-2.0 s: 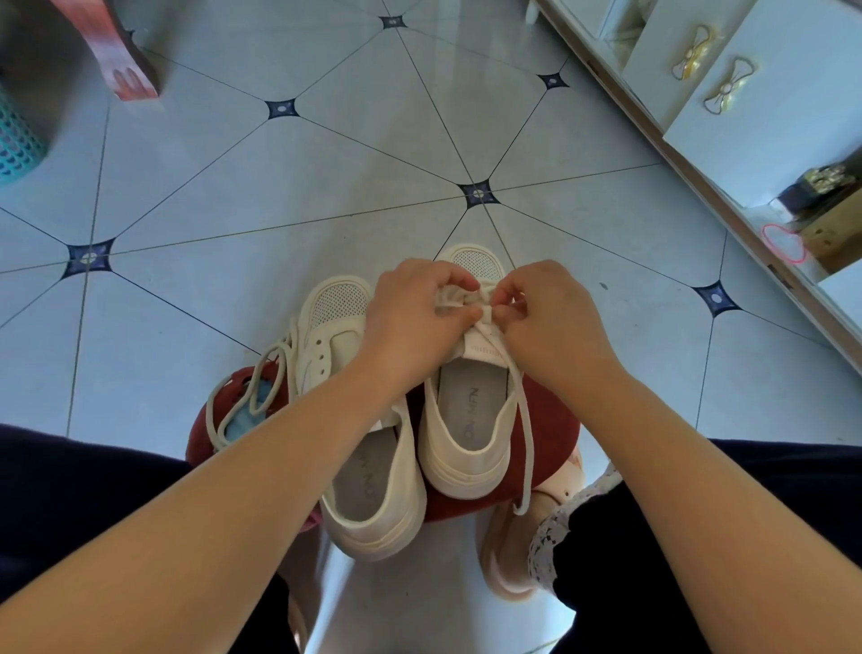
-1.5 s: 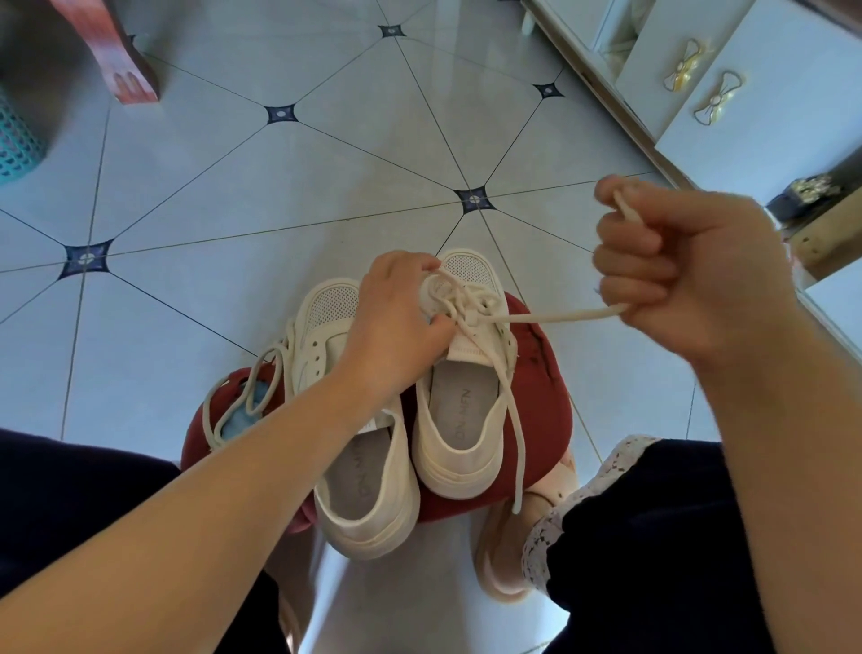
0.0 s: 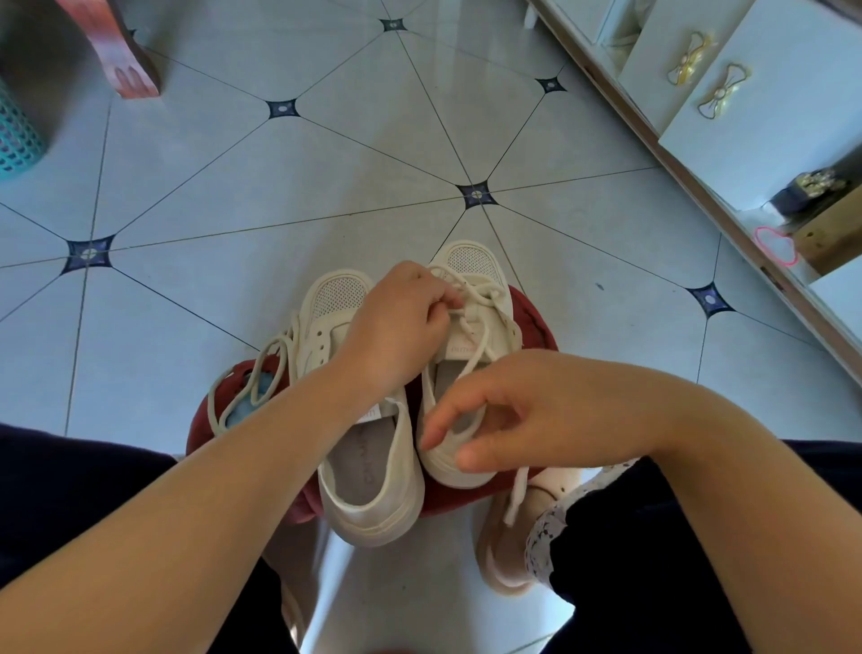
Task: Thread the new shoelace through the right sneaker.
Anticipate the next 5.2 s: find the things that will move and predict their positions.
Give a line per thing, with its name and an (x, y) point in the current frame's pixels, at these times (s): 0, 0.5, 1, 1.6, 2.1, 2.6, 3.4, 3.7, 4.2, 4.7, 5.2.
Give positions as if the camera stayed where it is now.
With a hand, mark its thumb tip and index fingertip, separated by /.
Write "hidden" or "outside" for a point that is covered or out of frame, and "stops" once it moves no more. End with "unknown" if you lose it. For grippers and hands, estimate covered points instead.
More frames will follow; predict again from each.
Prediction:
white shoelace: (477, 337) (481, 341) (480, 341) (479, 344) (477, 341) (479, 349) (474, 345) (472, 342) (476, 341) (479, 339) (477, 303)
left hand: (440, 295)/(457, 295) (458, 289)/(473, 295) (441, 297)/(460, 302) (440, 295)/(463, 298) (438, 293)/(453, 294) (447, 295)/(467, 297) (441, 299)/(449, 285) (441, 300)/(439, 278) (442, 302)/(443, 285) (441, 300)/(444, 284) (433, 302)/(436, 287)
right hand: (442, 452)/(411, 445) (502, 303)/(498, 311) (494, 321)/(495, 319) (486, 304)/(460, 304) (477, 299)/(457, 297) (478, 315)/(448, 326) (475, 312)/(459, 324) (453, 307)/(454, 322) (462, 294)/(477, 316) (452, 292)/(467, 307) (525, 230)/(515, 206)

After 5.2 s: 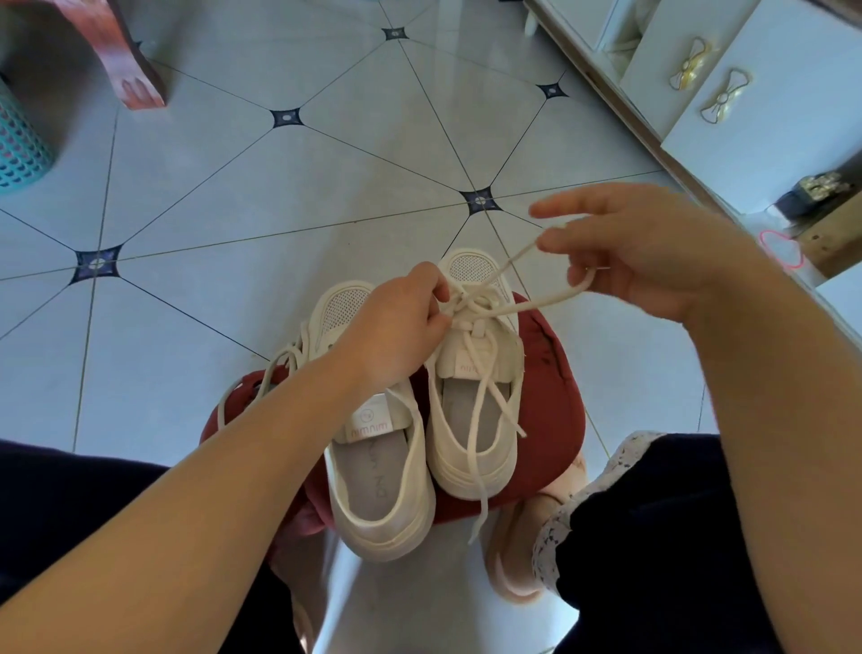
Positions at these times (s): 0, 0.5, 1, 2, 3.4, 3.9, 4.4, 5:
white shoelace: (488, 313) (493, 293) (499, 303) (505, 311) (494, 322) (487, 304) (479, 307) (502, 318)
left hand: (442, 312)/(445, 297) (493, 306)/(493, 299) (505, 229)/(513, 247) (496, 313)/(496, 304) (477, 298)/(478, 301) (412, 263)/(425, 268) (395, 213)/(395, 213) (498, 300)/(488, 311)
right hand: (535, 240)/(525, 217) (530, 207)/(524, 152) (521, 266)/(527, 253) (537, 310)/(527, 312) (499, 316)/(513, 297) (510, 321)/(520, 308) stops

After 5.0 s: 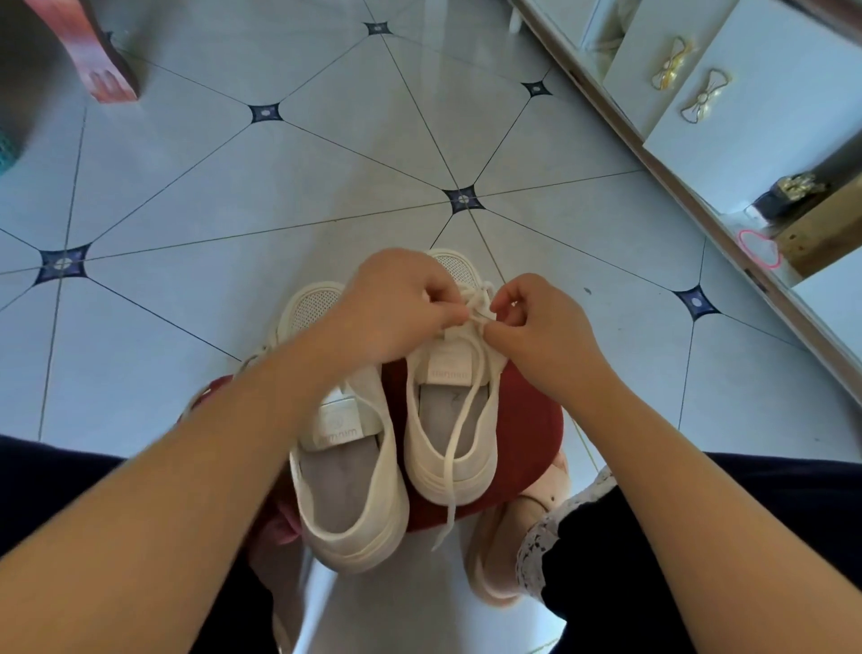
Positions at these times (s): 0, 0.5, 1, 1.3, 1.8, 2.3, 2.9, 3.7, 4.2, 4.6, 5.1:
white shoelace: (475, 321) (470, 326) (472, 312) (464, 321) (471, 323) (464, 323) (472, 327) (460, 337) (459, 341) (462, 317) (436, 318)
left hand: (471, 303)/(461, 314) (464, 312)/(456, 324) (441, 191)/(446, 227) (425, 189)/(474, 227) (445, 268)/(449, 260) (434, 309)/(443, 310) (466, 329)/(465, 320) (444, 321)/(453, 314) (441, 310)/(441, 308) (433, 302)/(438, 303) (421, 256)/(423, 260)
right hand: (484, 326)/(491, 309) (475, 321)/(481, 302) (538, 262)/(532, 256) (454, 278)/(449, 264) (487, 265)/(489, 258) (473, 303)/(464, 305) (479, 308)/(476, 321) (464, 319)/(464, 302) (451, 328)/(458, 310) (437, 320)/(442, 305) (425, 333)/(410, 287)

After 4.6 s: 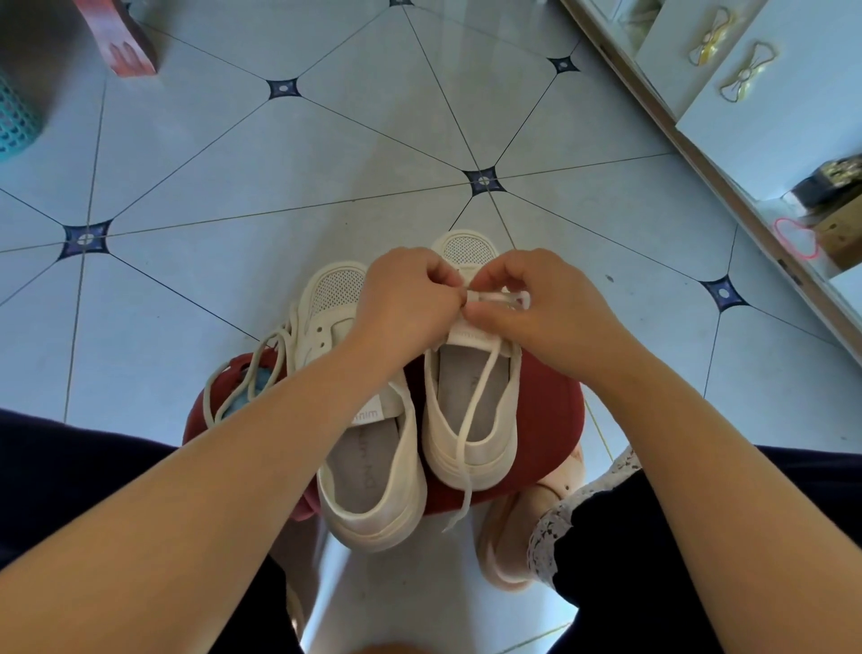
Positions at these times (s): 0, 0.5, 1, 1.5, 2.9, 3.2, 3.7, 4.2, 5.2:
white shoelace: (488, 302) (463, 302) (490, 302) (490, 312) (455, 311) (462, 309) (425, 304) (418, 270) (471, 298)
left hand: (457, 285)/(463, 287) (450, 237)/(452, 240) (414, 201)/(412, 193) (465, 252)/(463, 248) (432, 314)/(441, 306) (426, 303)/(430, 282) (275, 177)/(296, 139) (366, 204)/(370, 227) (443, 260)/(454, 263)
right hand: (461, 304)/(467, 288) (450, 317)/(437, 268) (504, 205)/(485, 204) (533, 166)/(519, 208) (443, 302)/(444, 309) (431, 325)/(425, 282) (433, 342)/(440, 297) (439, 352)/(443, 285) (444, 430)/(446, 428)

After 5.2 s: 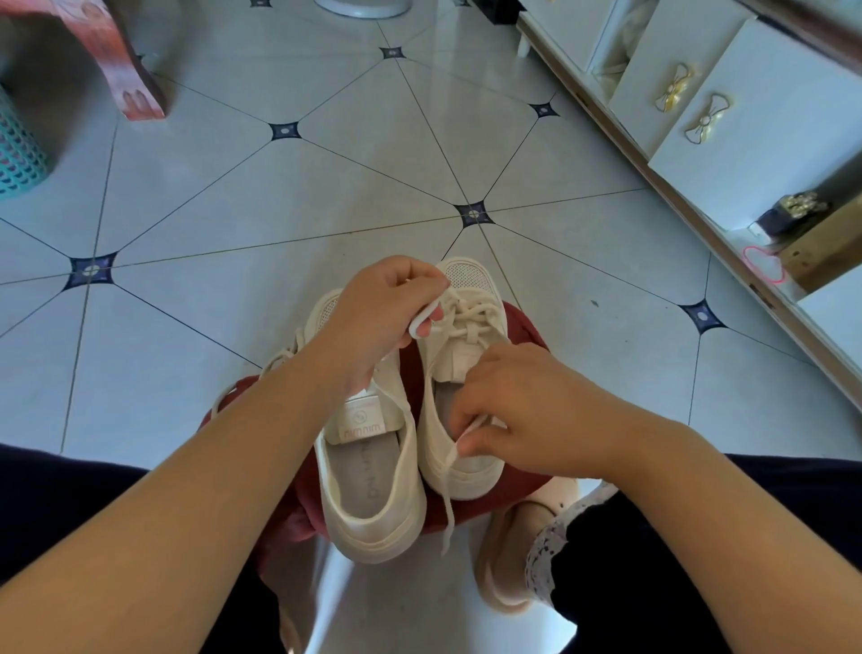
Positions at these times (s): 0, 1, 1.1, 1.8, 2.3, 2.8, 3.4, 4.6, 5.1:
white shoelace: (465, 318) (486, 303) (489, 300) (493, 306) (493, 311) (487, 307) (484, 315) (492, 337) (472, 355)
left hand: (439, 284)/(449, 287) (494, 255)/(499, 268) (501, 277)/(501, 286) (494, 324)/(483, 316) (496, 337)/(481, 305) (491, 327)/(477, 301) (496, 336)/(490, 308) (488, 333)/(482, 336) (503, 339)/(492, 347)
right hand: (443, 440)/(444, 438) (482, 309)/(483, 316) (526, 272)/(522, 273) (500, 320)/(504, 311) (497, 335)/(507, 317) (497, 334)/(503, 317) (489, 324)/(499, 316) (503, 342)/(506, 309) (504, 342)/(509, 310)

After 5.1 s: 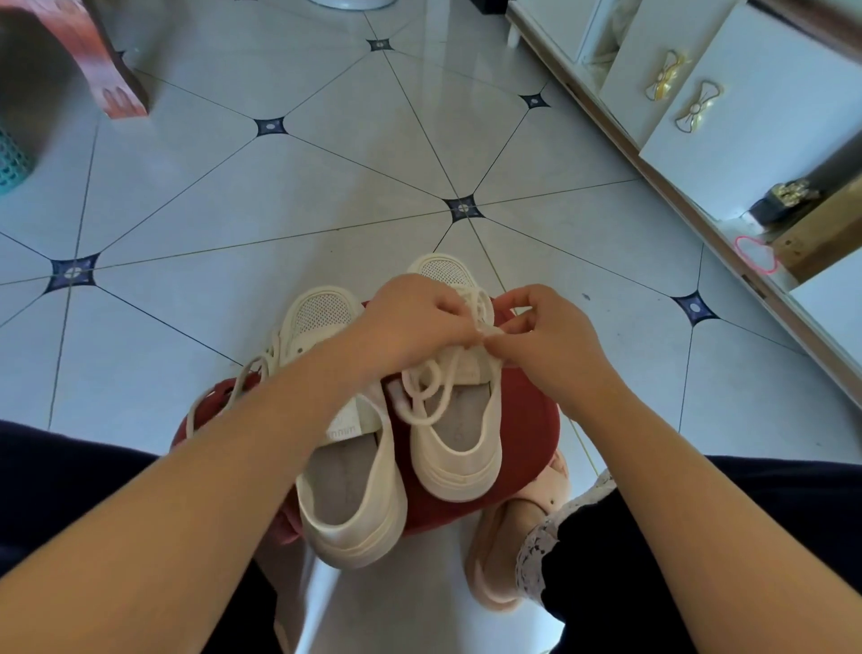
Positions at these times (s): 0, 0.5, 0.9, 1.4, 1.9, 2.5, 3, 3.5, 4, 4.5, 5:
white shoelace: (451, 353) (441, 348) (441, 344) (450, 338) (487, 328) (476, 319) (477, 329) (457, 351) (473, 344) (434, 356) (410, 345)
left hand: (482, 336)/(470, 345) (432, 377)/(431, 385) (455, 339)/(443, 298) (506, 200)/(509, 201) (484, 340)/(493, 337) (491, 345)/(490, 345) (465, 322)/(463, 335) (427, 329)/(424, 346) (471, 349)/(472, 352) (426, 329)/(410, 355) (411, 328)/(411, 340)
right hand: (485, 339)/(490, 306) (487, 340)/(488, 307) (477, 319)/(469, 294) (465, 273)/(461, 268) (506, 319)/(489, 317) (487, 335)/(479, 318) (472, 348)/(453, 311) (487, 351)/(464, 326) (486, 349)/(482, 299) (494, 350)/(462, 365) (480, 398)/(451, 416)

